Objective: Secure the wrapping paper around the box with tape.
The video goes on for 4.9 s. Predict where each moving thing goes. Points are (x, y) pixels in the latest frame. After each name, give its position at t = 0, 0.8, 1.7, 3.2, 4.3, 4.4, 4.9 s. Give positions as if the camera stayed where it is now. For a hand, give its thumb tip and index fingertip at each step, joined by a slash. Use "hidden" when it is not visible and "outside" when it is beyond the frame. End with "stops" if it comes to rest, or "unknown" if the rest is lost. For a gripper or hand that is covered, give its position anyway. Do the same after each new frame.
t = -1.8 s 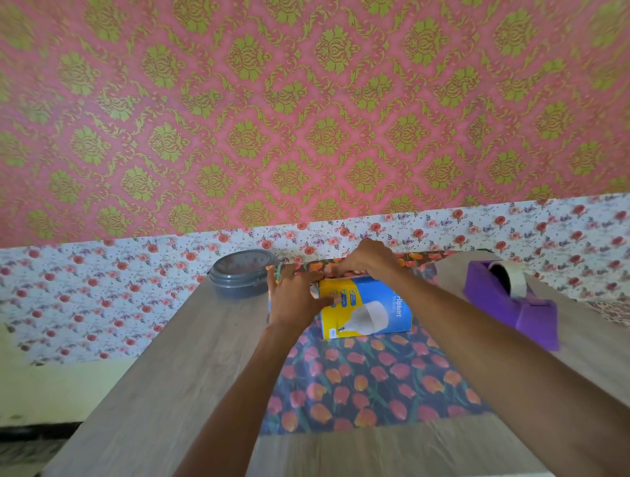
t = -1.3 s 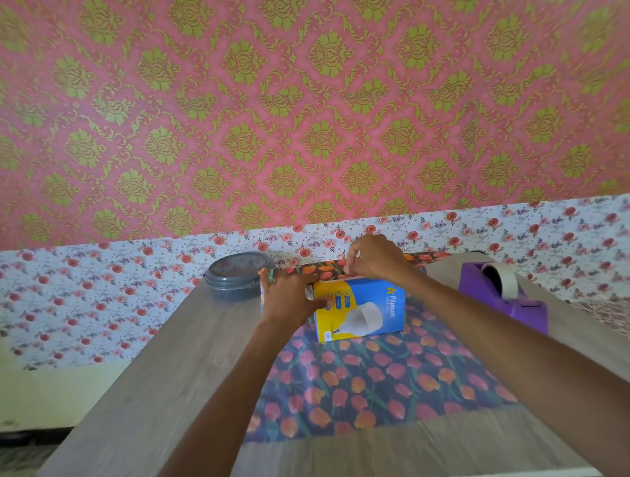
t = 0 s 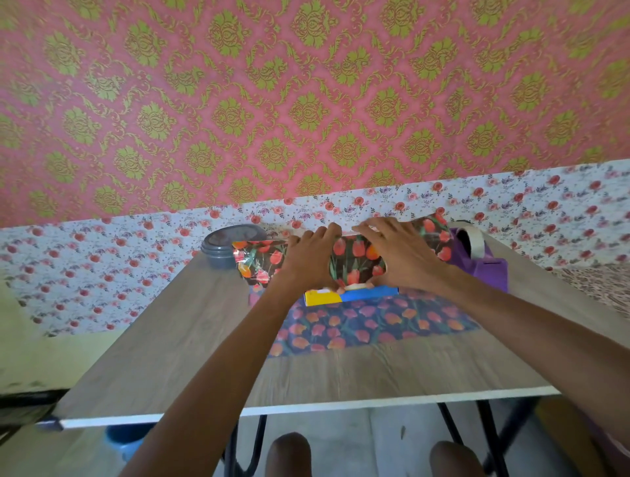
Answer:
blue and yellow light bulb box: (350, 294) (360, 299) (345, 307) hidden hidden hidden hidden
tulip-print wrapping paper: (352, 268) (348, 274) (347, 270) (357, 305) (350, 273) stops
left hand: (344, 293)/(334, 238) (344, 298)/(336, 246) (339, 255)/(326, 224) (325, 267)/(318, 265) (336, 243)/(333, 249) (335, 243)/(331, 253) (339, 240)/(335, 242)
right hand: (368, 286)/(360, 230) (359, 295)/(365, 244) (358, 274)/(369, 257) (368, 291)/(354, 244) (358, 280)/(362, 242) (363, 278)/(360, 235) (366, 271)/(351, 233)

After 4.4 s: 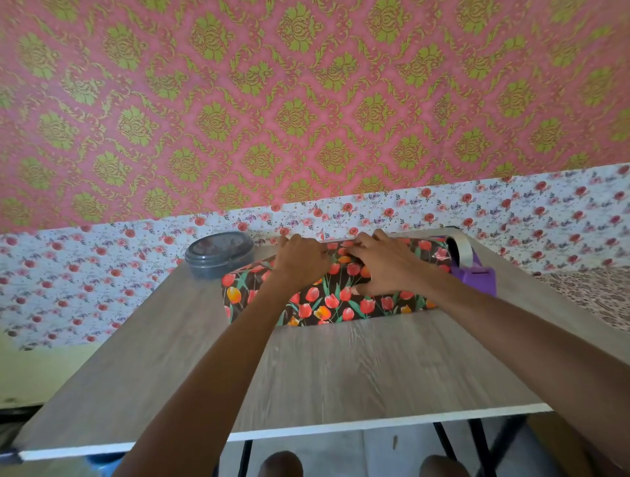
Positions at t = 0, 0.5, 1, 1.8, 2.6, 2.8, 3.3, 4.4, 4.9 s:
tulip-print wrapping paper: (337, 284) (335, 284) (335, 276) (352, 302) (312, 310) (310, 306) (316, 305) (333, 299) (331, 301)
left hand: (321, 253)/(317, 263) (325, 250)/(322, 252) (331, 268)/(323, 233) (310, 284)/(323, 260) (315, 260)/(319, 258) (314, 261)/(317, 255) (331, 289)/(328, 255) (334, 285)/(327, 263) (340, 288)/(327, 267)
right hand: (350, 289)/(347, 244) (353, 282)/(338, 242) (349, 303)/(350, 252) (351, 271)/(351, 272) (340, 290)/(339, 279) (350, 287)/(350, 251) (339, 275)/(345, 253) (402, 242)/(389, 246) (364, 252)/(342, 247)

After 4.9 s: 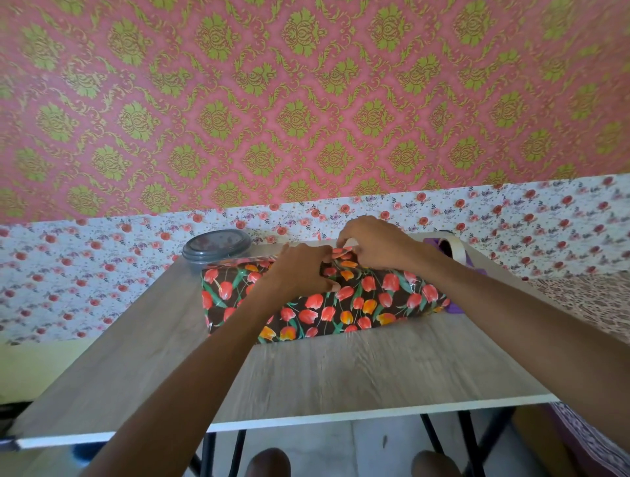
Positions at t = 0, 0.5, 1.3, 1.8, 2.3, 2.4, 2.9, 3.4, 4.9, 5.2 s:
left hand: (338, 285)/(326, 264) (330, 290)/(309, 248) (342, 292)/(319, 259) (344, 291)/(334, 264) (344, 288)/(344, 257) (347, 291)/(345, 258) stops
right hand: (363, 251)/(342, 245) (327, 282)/(328, 257) (343, 291)/(340, 259) (370, 262)/(370, 246) (468, 259)/(472, 264) (468, 262)/(467, 266) (470, 265)/(469, 263) (474, 273)/(475, 273) (450, 280)/(504, 235) (443, 280)/(510, 231)

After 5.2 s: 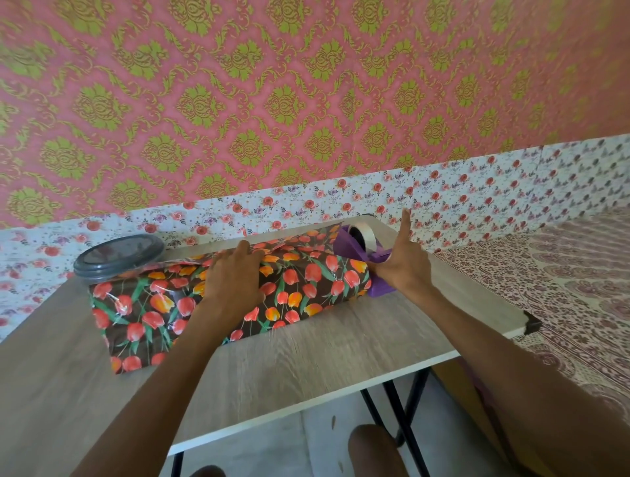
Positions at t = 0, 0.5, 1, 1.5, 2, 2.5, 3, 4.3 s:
strip of clear tape: hidden (394, 222) (344, 217) (256, 234) (249, 249) (239, 253) (236, 254) hidden
left hand: (263, 292)/(261, 253) (260, 291)/(262, 253) (259, 292)/(259, 251) (264, 296)/(239, 220) (249, 286)/(228, 225) (248, 289)/(232, 257) (247, 288)/(233, 255) (246, 289)/(219, 260)
right hand: (358, 262)/(411, 209) (377, 244)/(396, 219) (347, 215)/(341, 204) (259, 230)/(291, 195) (259, 242)/(303, 217) (246, 247)/(248, 249) (242, 256)/(245, 254) (251, 259)/(259, 261)

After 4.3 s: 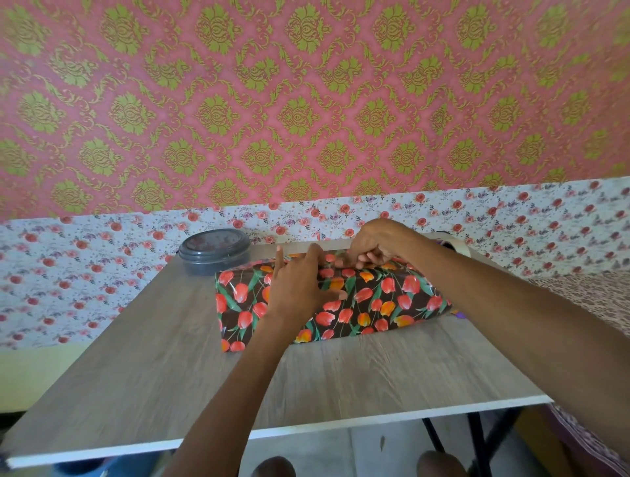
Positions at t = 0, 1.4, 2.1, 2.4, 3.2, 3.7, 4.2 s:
left hand: (346, 292)/(323, 260) (346, 289)/(338, 255) (348, 288)/(332, 258) (389, 283)/(365, 244) (403, 270)/(380, 252) stops
right hand: (347, 263)/(357, 266) (346, 252)/(357, 258) (365, 258)/(358, 260) (402, 254)/(388, 256) (480, 279)/(477, 274) (478, 266)/(473, 269) (480, 288)/(482, 285)

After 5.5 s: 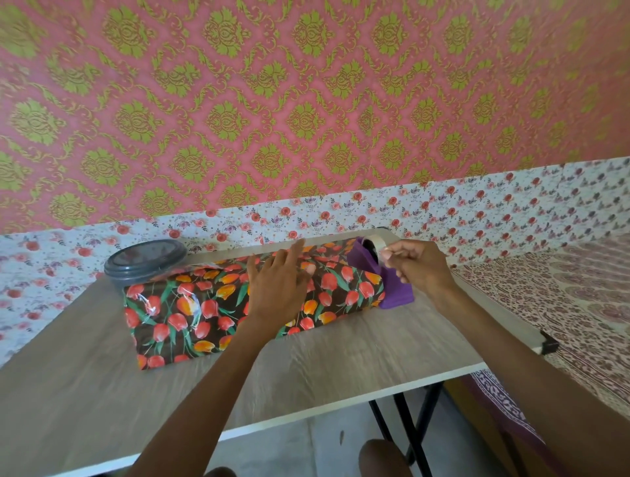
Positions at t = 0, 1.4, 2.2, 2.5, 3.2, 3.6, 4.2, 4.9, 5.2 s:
strip of clear tape: (386, 256) (294, 256) (294, 259) (294, 259) hidden hidden hidden hidden hidden
left hand: (308, 264)/(299, 238) (274, 263)/(280, 260) (275, 263)/(279, 262) (274, 262)/(280, 261) (281, 260)/(291, 251) (288, 261)/(291, 259) (291, 261)/(292, 258) (288, 264)/(282, 254) (287, 261)/(288, 249)
right hand: (384, 257)/(383, 253) (297, 255)/(298, 252) (291, 254)/(297, 258) (292, 255)/(300, 262) (308, 241)/(325, 244) (300, 253)/(320, 260) (298, 250)/(313, 261) (307, 252)/(312, 255) (294, 252)/(316, 246)

